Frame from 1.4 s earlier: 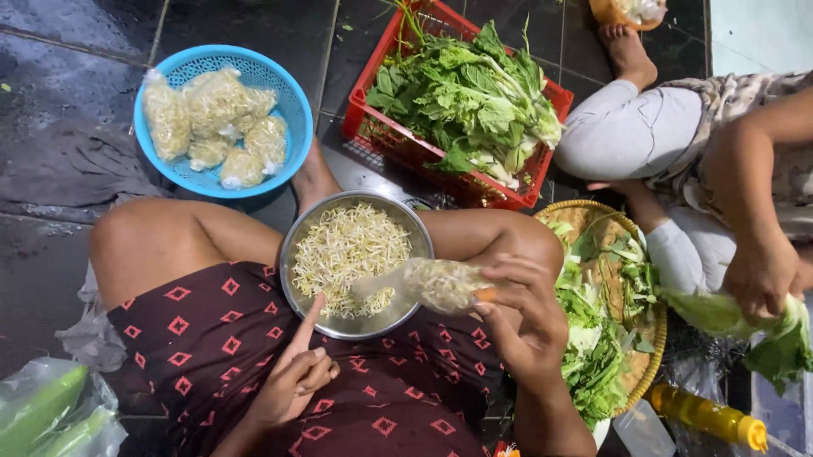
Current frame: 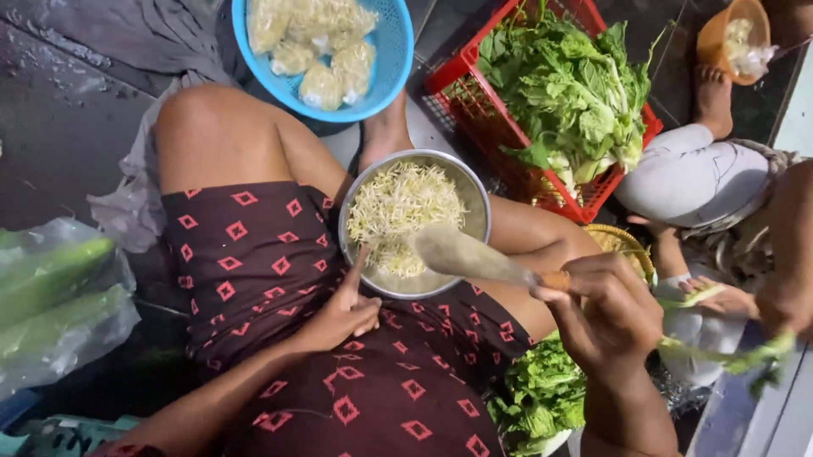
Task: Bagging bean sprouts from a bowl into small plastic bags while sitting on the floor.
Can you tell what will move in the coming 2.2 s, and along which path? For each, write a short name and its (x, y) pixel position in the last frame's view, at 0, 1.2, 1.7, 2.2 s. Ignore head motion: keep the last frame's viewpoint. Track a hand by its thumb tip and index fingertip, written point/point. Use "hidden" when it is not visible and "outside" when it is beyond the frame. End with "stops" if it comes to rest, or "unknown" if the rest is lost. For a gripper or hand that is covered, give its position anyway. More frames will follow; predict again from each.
clear plastic bag of bean sprouts: (467, 256) (510, 251) (497, 262) (536, 266)
right hand: (549, 302)/(574, 303) (655, 312)/(685, 307) (643, 267)/(665, 279) (704, 324)/(707, 315)

